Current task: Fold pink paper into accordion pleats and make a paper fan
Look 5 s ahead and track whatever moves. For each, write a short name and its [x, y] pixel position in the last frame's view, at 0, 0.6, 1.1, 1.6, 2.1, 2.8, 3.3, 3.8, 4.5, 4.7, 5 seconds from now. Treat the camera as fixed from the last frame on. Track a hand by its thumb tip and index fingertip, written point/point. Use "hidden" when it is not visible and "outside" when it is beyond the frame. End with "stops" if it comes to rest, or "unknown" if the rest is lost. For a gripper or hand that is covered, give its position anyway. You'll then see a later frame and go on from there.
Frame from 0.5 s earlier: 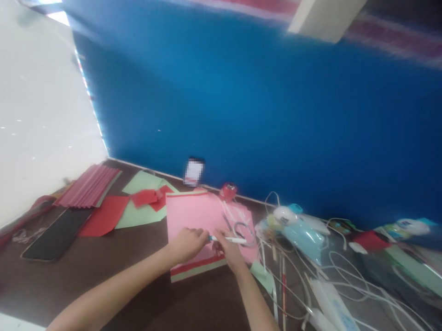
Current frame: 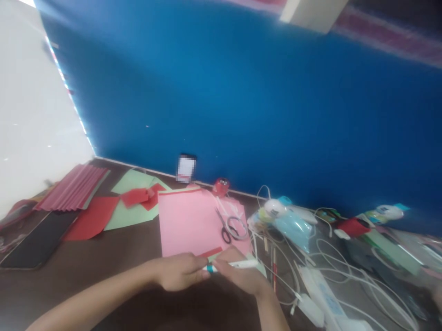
pink paper sheet with red and green borders: [189, 227] [190, 231] [197, 248] [199, 249] [198, 243] [196, 242] stops
white pen with blue band: [232, 266] [301, 266] [232, 243] [224, 224] [222, 217] [241, 189] [220, 205] stops
left hand: [207, 273]/[208, 278] [195, 251]/[187, 263] [201, 258]/[202, 241] [195, 254]/[192, 234] [195, 253]/[192, 232] [196, 254]/[193, 231] [194, 252]/[190, 233] [192, 246]/[191, 235] stops
right hand: [213, 257]/[228, 274] [285, 242]/[277, 256] [222, 232]/[220, 230] [221, 220]/[219, 215] [221, 216]/[218, 209] [236, 183]/[231, 180] [213, 197]/[214, 203] [216, 198]/[215, 203] [214, 195]/[214, 203] [218, 196]/[216, 202] [213, 198]/[214, 206]

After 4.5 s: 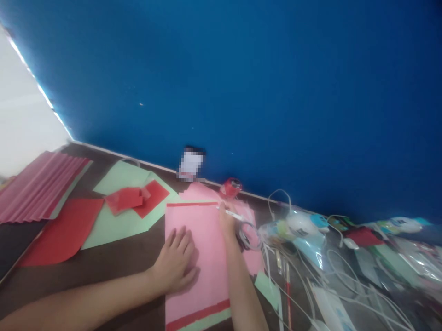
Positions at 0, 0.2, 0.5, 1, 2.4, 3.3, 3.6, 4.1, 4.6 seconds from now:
white pen with blue band: [231, 213] [235, 215] [232, 214] [233, 215] [220, 216] [220, 217] [211, 217] stops
right hand: [223, 200]/[222, 209] [228, 201]/[225, 207] [222, 203]/[223, 212] [223, 202]/[224, 209] [212, 207]/[213, 212] [211, 208]/[211, 213] [203, 209]/[204, 214] stops

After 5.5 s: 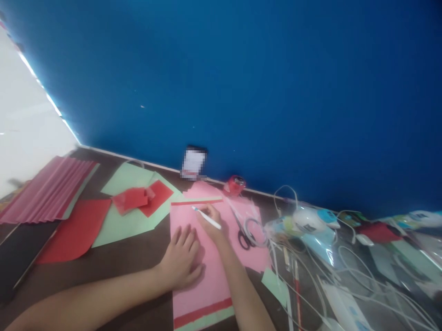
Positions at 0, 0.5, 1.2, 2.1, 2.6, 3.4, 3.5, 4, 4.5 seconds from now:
white pen with blue band: [207, 218] [208, 216] [203, 217] [200, 218] [204, 217] [200, 217] [207, 214] [194, 219] [198, 218]
right hand: [197, 212]/[199, 213] [200, 210]/[201, 211] [197, 213]/[197, 216] [194, 214]/[193, 216] [197, 211]/[196, 209] [195, 213]/[193, 209] [202, 209]/[199, 205] [189, 218]/[186, 215] [192, 214]/[191, 214]

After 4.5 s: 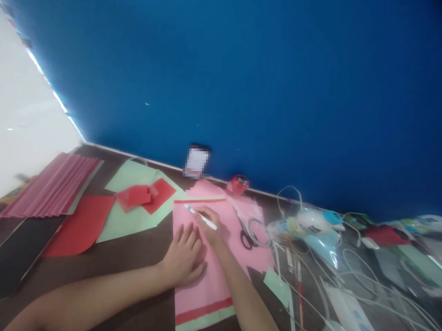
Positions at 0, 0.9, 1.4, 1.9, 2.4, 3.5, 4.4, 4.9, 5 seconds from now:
right hand: [195, 213]/[194, 212] [208, 204]/[198, 204] [189, 217]/[185, 212] [193, 213]/[191, 206] [188, 217]/[184, 212] [191, 214]/[188, 209] [191, 214]/[188, 213] [190, 214]/[186, 216] [194, 210]/[190, 208]

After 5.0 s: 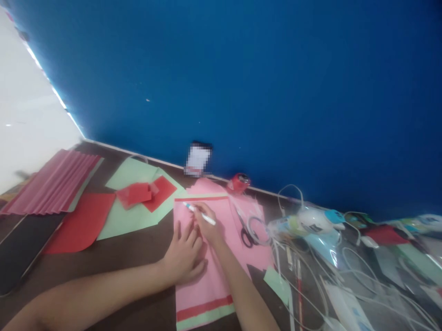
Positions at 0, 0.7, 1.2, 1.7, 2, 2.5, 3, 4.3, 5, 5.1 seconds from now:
pink paper sheet with red and green borders: [207, 257] [214, 255] [223, 250] [222, 246] stops
white pen with blue band: [200, 214] [250, 253] [265, 290] [207, 215] [202, 218] [208, 216] [211, 214] [217, 213] stops
right hand: [195, 208]/[191, 206] [241, 244]/[236, 235] [254, 280]/[248, 263] [194, 209]/[198, 216] [192, 213]/[198, 221] [198, 208]/[201, 217] [202, 206]/[205, 214] [209, 204]/[212, 212] [209, 201]/[210, 196] unknown

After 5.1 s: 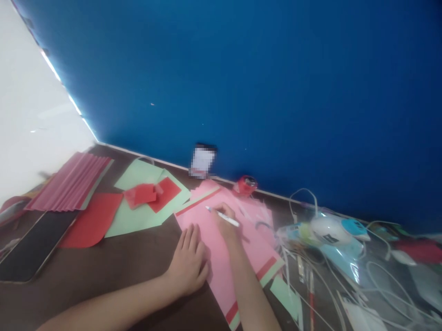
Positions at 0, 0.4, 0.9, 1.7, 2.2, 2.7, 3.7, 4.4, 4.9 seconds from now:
white pen with blue band: [221, 217] [224, 215] [222, 216] [227, 215] [226, 214] [229, 213] [229, 211] [231, 209] [242, 214]

